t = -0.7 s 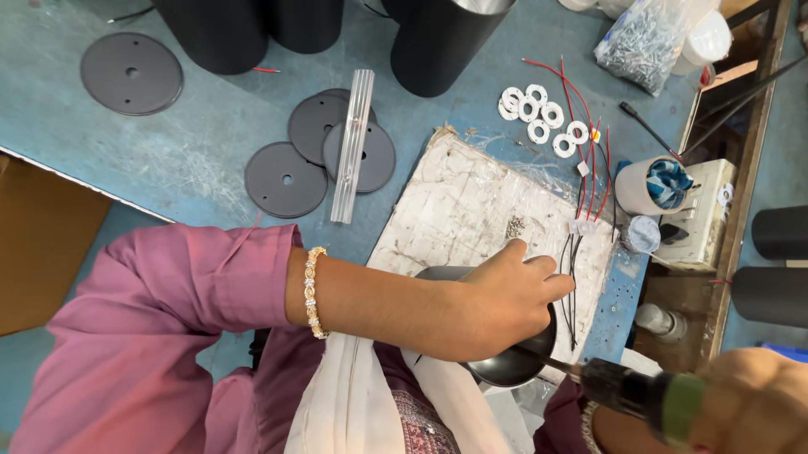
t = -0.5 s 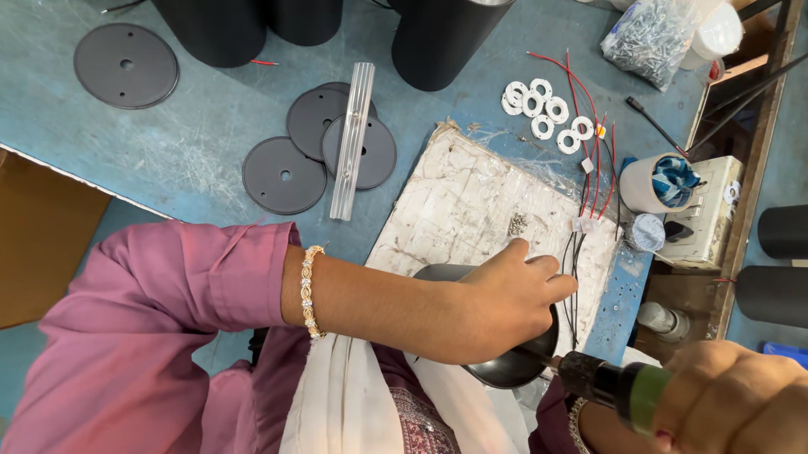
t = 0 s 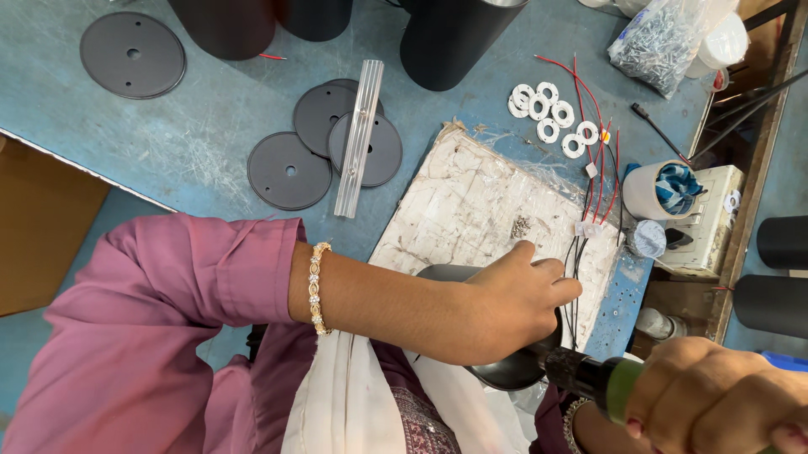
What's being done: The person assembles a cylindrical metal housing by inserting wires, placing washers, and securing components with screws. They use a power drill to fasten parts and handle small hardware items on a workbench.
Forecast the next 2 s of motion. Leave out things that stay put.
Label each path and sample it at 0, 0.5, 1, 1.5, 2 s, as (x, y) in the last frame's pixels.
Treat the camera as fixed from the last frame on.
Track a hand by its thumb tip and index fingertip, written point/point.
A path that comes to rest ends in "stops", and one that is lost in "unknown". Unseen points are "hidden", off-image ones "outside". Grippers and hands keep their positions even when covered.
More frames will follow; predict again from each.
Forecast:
green and black power drill: (616, 387) (595, 382) (671, 411) (663, 449) (622, 416)
left hand: (500, 335)/(511, 319) (501, 333)/(510, 318) (490, 319)/(500, 305) (471, 318)/(492, 300) (499, 221)/(498, 217)
right hand: (787, 419)/(728, 444) (748, 439)/(722, 433) outside outside outside/(730, 445)

